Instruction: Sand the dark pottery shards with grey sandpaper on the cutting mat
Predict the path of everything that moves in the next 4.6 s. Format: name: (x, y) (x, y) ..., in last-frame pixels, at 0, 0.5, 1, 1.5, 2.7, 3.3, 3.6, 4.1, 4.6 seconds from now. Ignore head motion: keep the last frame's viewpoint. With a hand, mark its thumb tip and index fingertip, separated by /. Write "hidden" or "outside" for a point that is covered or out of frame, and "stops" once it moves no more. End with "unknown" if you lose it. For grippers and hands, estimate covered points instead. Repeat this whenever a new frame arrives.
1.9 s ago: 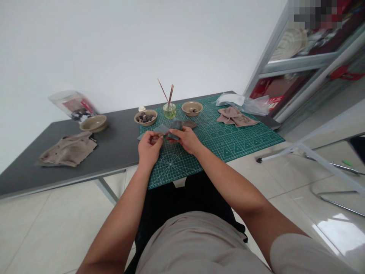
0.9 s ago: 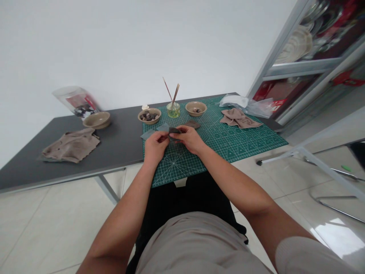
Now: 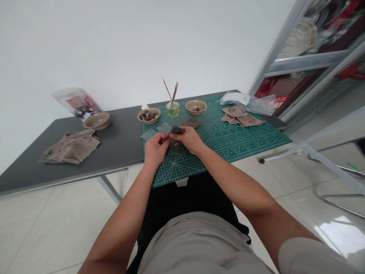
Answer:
left hand: (169, 140)/(170, 140) (170, 138)/(167, 136) (168, 137)/(168, 132) (167, 135)/(165, 134) (165, 136)/(163, 132) (165, 136)/(163, 142) (165, 137)/(167, 139) (168, 139)/(168, 137) (169, 140)/(170, 139)
right hand: (167, 136)/(171, 136) (171, 131)/(174, 132) (174, 129)/(174, 128) (174, 128)/(173, 128) (173, 127)/(173, 135) (175, 127)/(176, 129) (171, 132)/(173, 132) (169, 133)/(172, 131) (168, 133)/(171, 134)

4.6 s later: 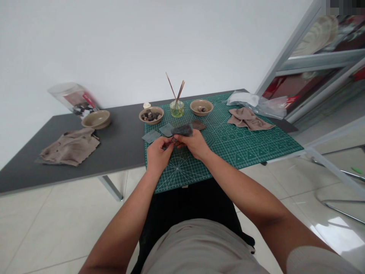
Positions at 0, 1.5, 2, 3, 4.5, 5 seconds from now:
dark grey sandpaper piece: (182, 132) (184, 134) (182, 134) (182, 133) (179, 142) (181, 153)
small dark rounded pottery shard: (173, 140) (174, 141) (173, 140) (171, 137) (167, 136) (177, 144)
left hand: (173, 143)/(174, 142) (175, 144)/(173, 144) (173, 144)/(172, 145) (173, 140)/(169, 134) (168, 137)/(166, 133) (174, 145)/(174, 140)
right hand: (172, 137)/(175, 137) (173, 139)/(178, 138) (172, 139)/(176, 138) (177, 135)/(180, 134) (186, 146)/(175, 140) (177, 147)/(172, 136)

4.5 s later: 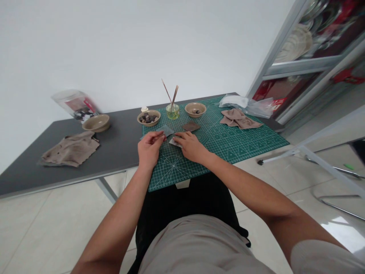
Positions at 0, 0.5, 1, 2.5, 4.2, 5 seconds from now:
dark grey sandpaper piece: (175, 141) (176, 150) (178, 149) hidden hidden (170, 143)
small dark rounded pottery shard: (164, 135) (172, 142) (187, 133) (164, 143) (158, 145) (175, 144)
left hand: (165, 136)/(163, 133) (170, 143)/(170, 139) (173, 149)/(178, 145) (166, 149)/(172, 143) unknown
right hand: (181, 145)/(171, 140) (173, 144)/(168, 135) (186, 137)/(185, 132) (162, 153)/(167, 137) (160, 145)/(153, 140) (176, 148)/(173, 145)

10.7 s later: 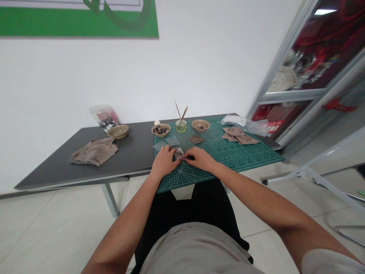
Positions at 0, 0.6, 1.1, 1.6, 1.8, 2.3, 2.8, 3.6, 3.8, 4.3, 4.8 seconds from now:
right hand: (186, 160)/(185, 160) (186, 160)/(185, 160) (185, 160)/(185, 160) (186, 160)/(185, 160) (185, 160)/(185, 161) (183, 158)/(184, 159) (184, 156)/(183, 156) (183, 156)/(182, 156) (182, 155)/(182, 156) stops

